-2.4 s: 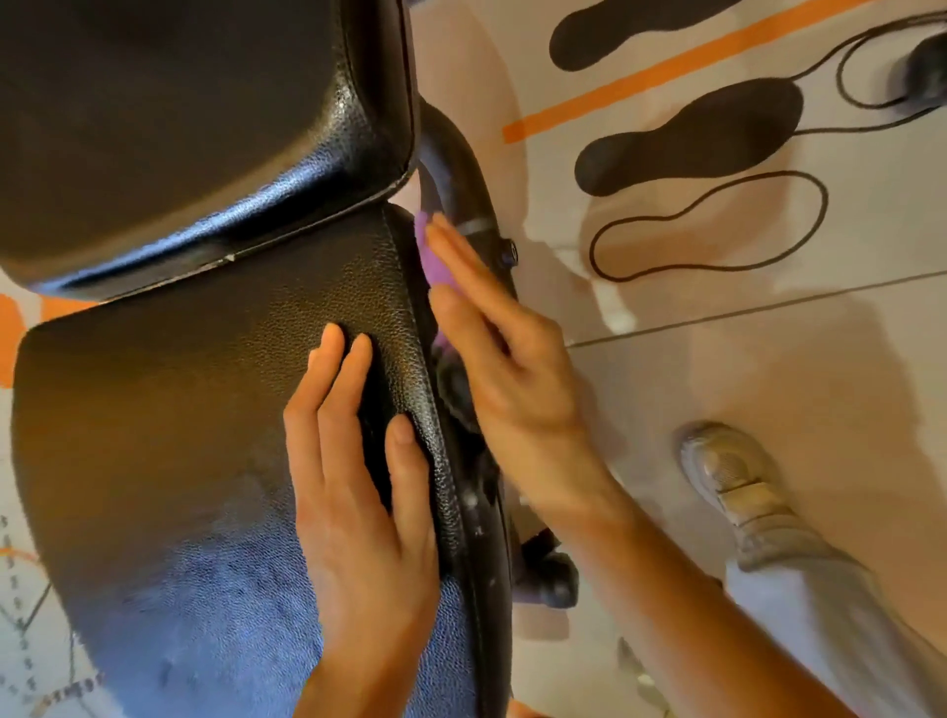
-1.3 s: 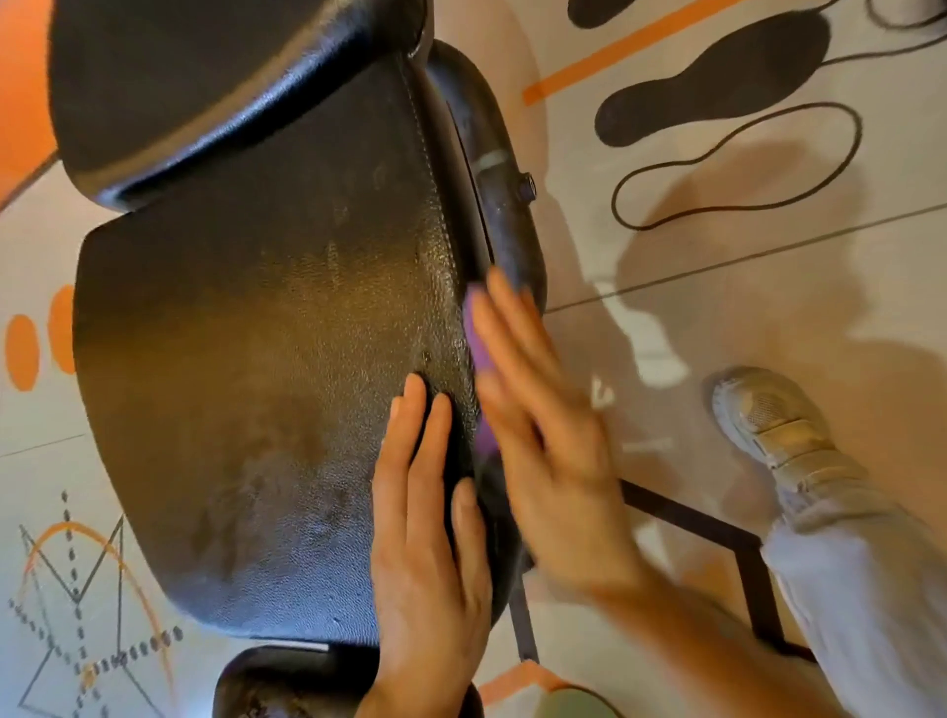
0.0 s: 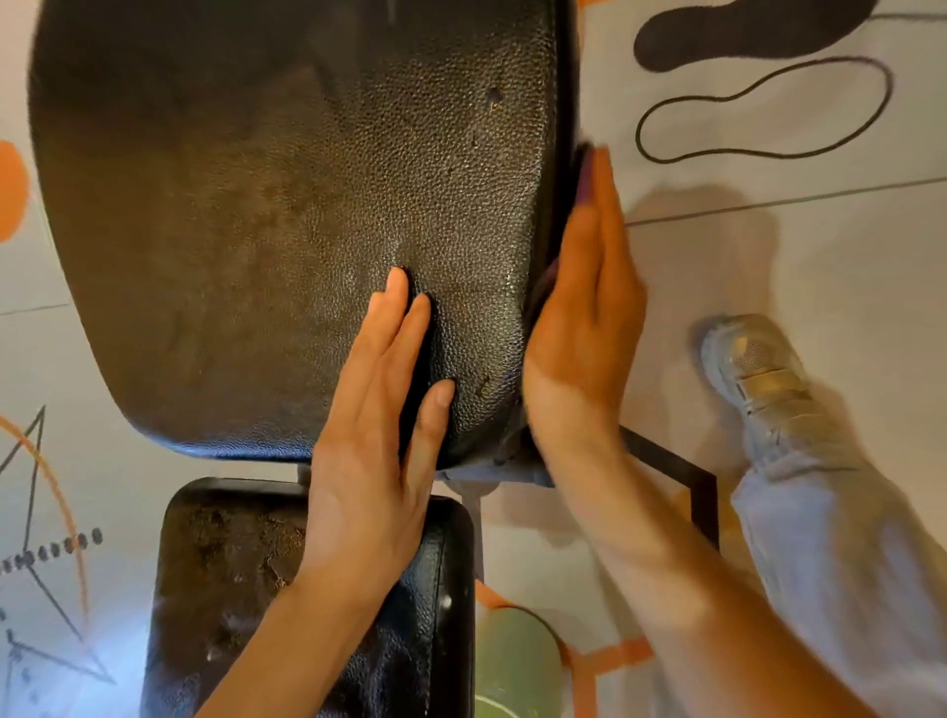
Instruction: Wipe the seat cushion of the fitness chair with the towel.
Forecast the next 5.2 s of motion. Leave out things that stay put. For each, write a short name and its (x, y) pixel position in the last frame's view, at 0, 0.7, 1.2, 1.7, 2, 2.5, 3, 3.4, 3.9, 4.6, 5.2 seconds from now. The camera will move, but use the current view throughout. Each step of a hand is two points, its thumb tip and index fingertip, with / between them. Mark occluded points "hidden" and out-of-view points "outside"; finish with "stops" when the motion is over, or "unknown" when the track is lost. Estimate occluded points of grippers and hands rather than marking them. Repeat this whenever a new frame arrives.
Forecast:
purple towel with black trim: (577, 215) outside outside outside outside outside outside (12, 7) (42, 49) (25, 28) (47, 270)
left hand: (437, 377)/(408, 297) (411, 344)/(387, 261) (152, 61)/outside (6, 142)/outside (1, 197)/outside (18, 217)/(12, 223) (33, 233)/(86, 233) (21, 233)/(91, 234) (41, 235)/(102, 237) (46, 239)/(102, 241) (77, 355)/(139, 343)
right hand: (593, 244)/(610, 190) outside outside outside outside outside outside/(14, 22) outside/(38, 58) (13, 57)/(74, 85) (2, 39)/(49, 78) (27, 260)/(56, 272)

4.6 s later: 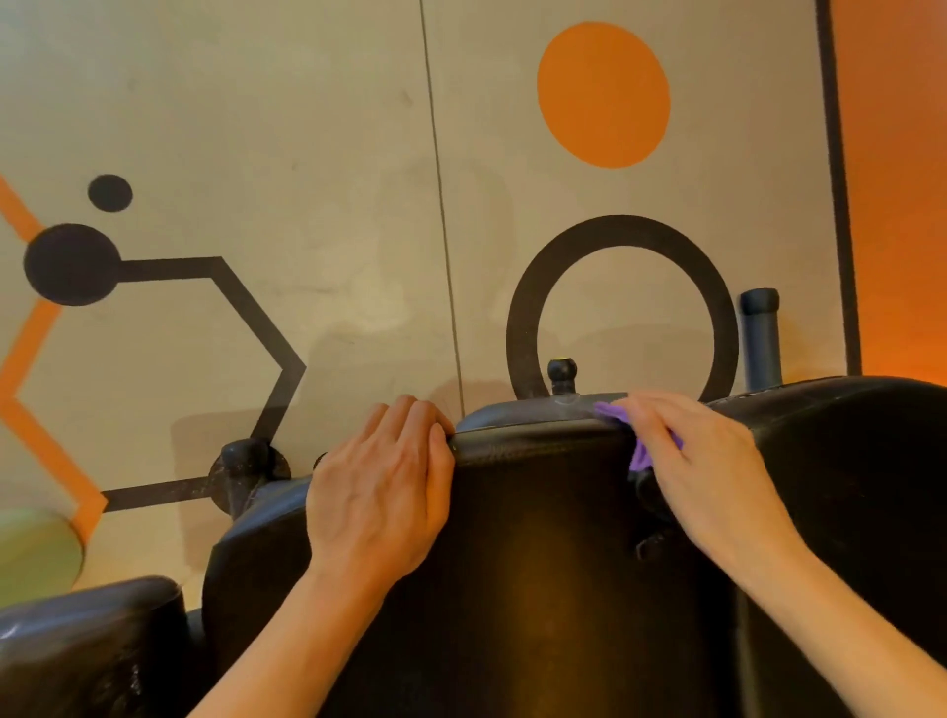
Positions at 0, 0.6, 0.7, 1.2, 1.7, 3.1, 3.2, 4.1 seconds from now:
purple towel with black trim: (636, 440) (401, 459) (388, 490) (473, 478) (486, 461) hidden hidden outside
left hand: (439, 421)/(441, 441) (305, 445)/(330, 473) (306, 445)/(331, 472) (302, 444)/(329, 473) (216, 505)/(267, 468) outside/(7, 585) outside/(14, 595) outside
right hand: (632, 413)/(601, 399) (409, 465)/(402, 431) (396, 487)/(385, 445) (475, 463)/(455, 424) (478, 431)/(475, 434) (184, 560)/(212, 540) (160, 603)/(200, 572) outside/(171, 702)

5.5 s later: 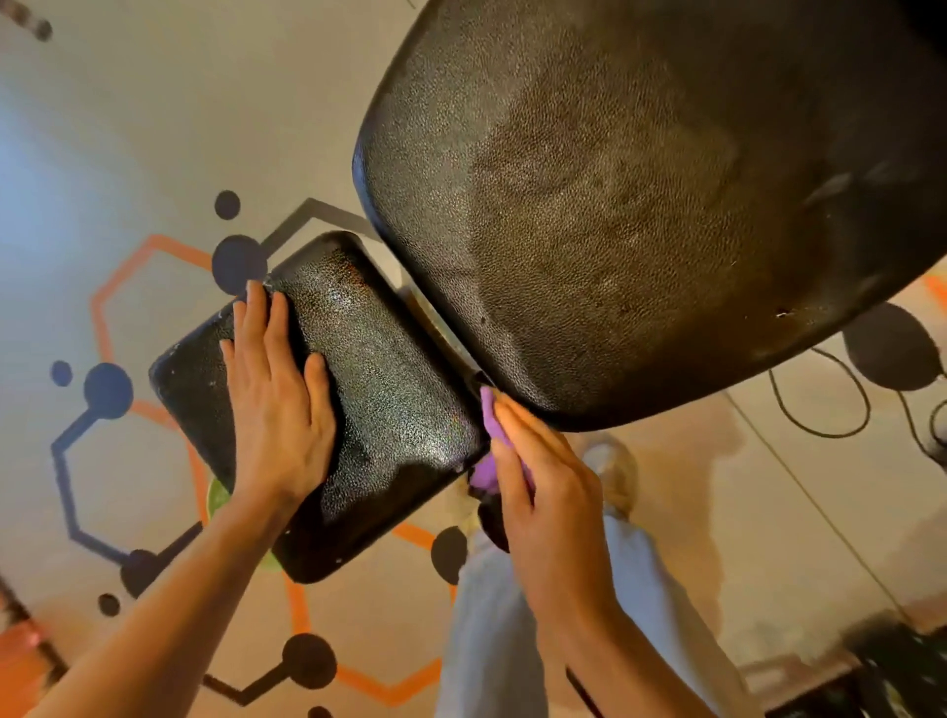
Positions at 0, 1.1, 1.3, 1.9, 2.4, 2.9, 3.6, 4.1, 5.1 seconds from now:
purple towel with black trim: (490, 444) (398, 391) (324, 458) (371, 331) (273, 384) (283, 324) (210, 351) (315, 280) (255, 305)
left hand: (314, 349)/(276, 292) (277, 420)/(246, 350) (275, 422)/(244, 352) (280, 416)/(243, 348) (234, 405)/(200, 341) (228, 384)/(193, 324) (181, 380)/(147, 326) (184, 384)/(146, 327) (205, 388)/(157, 320)
right hand: (503, 436)/(492, 392) (399, 418)/(420, 365) (328, 496)/(337, 438) (372, 343)/(395, 292) (282, 422)/(278, 364) (308, 350)/(289, 293) (265, 365)/(209, 313) (318, 282)/(309, 215) (242, 280)/(238, 270)

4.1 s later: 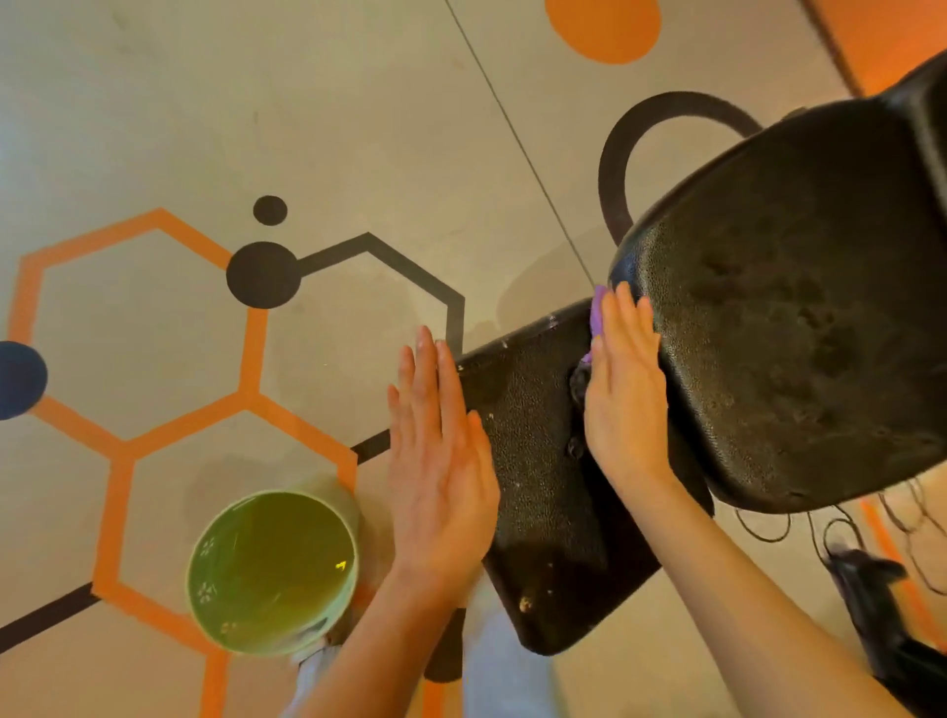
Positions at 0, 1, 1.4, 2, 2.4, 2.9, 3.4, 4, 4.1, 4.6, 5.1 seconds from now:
purple towel with black trim: (595, 338) (550, 347) (567, 331) (499, 374) (539, 350) (508, 337) (410, 402) (434, 397) (450, 400) (502, 466) (514, 478)
left hand: (465, 411)/(434, 341) (469, 419)/(442, 337) (455, 413)/(423, 342) (431, 410)/(396, 336) (436, 411)/(394, 335) (411, 423)/(383, 360) (368, 443)/(401, 401) (362, 404)/(407, 354) (363, 407)/(400, 363) (348, 444)/(420, 377) (380, 432)/(428, 374)
right hand: (603, 340)/(617, 282) (547, 322)/(518, 308) (570, 283)/(554, 314) (505, 379)/(493, 329) (550, 341)/(533, 305) (512, 319)/(492, 315) (417, 449)/(394, 395) (409, 455)/(415, 384) (437, 483)/(427, 398) (503, 578)/(456, 464) (501, 541)/(458, 468)

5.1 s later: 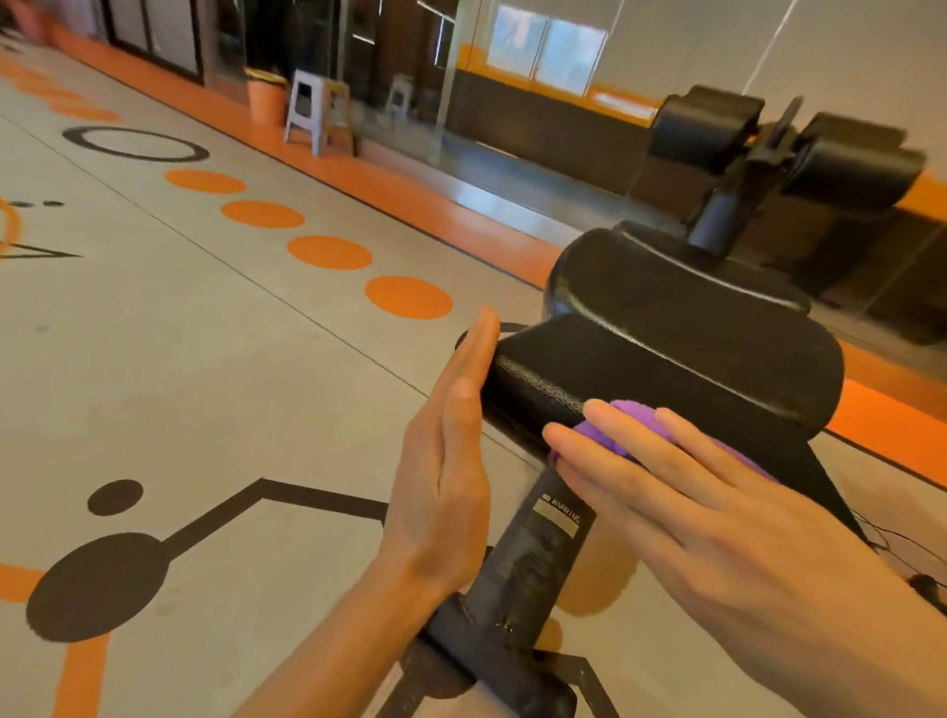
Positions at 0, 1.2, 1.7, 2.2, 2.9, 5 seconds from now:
purple towel with black trim: (629, 432) (824, 547) (701, 465) (692, 427) (770, 436) hidden
left hand: (477, 379)/(494, 313) (567, 408)/(574, 321) (561, 403)/(563, 316) (603, 399)/(608, 307) (638, 405)/(622, 318) unknown
right hand: (669, 573)/(564, 461) (850, 628)/(729, 533) (702, 560)/(633, 462) (690, 445)/(622, 389) (756, 447)/(684, 427) unknown

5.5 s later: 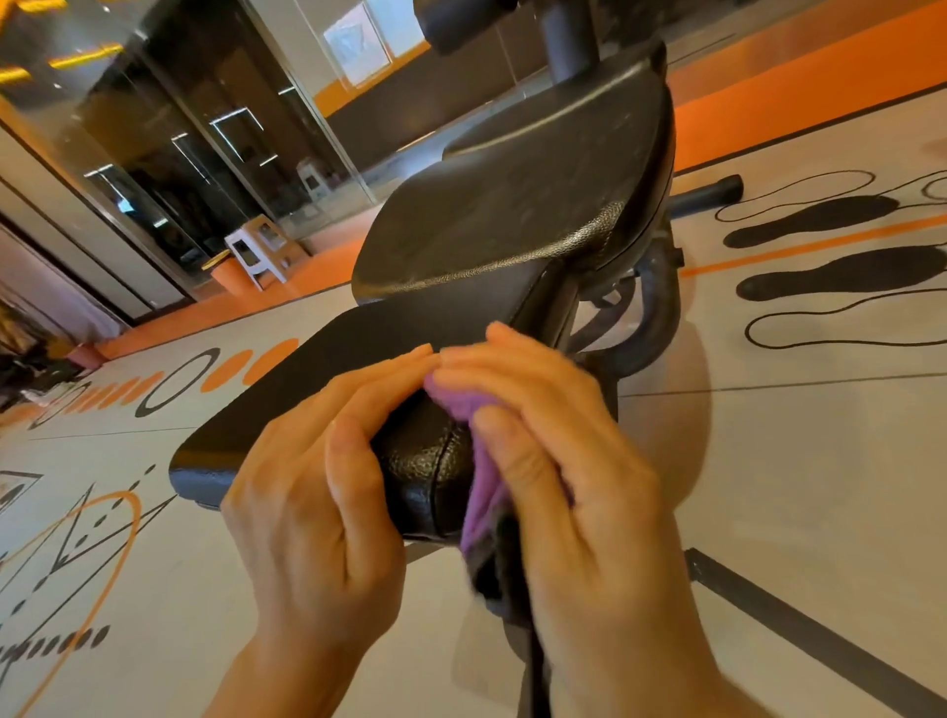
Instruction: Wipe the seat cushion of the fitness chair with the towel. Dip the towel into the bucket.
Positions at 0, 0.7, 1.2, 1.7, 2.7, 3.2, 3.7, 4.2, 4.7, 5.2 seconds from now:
purple towel with black trim: (481, 466) (482, 463) (559, 365) (448, 629) hidden hidden hidden outside outside outside
right hand: (501, 416)/(441, 384) (478, 399)/(431, 383) (554, 331)/(548, 281) (452, 480)/(504, 413) unknown

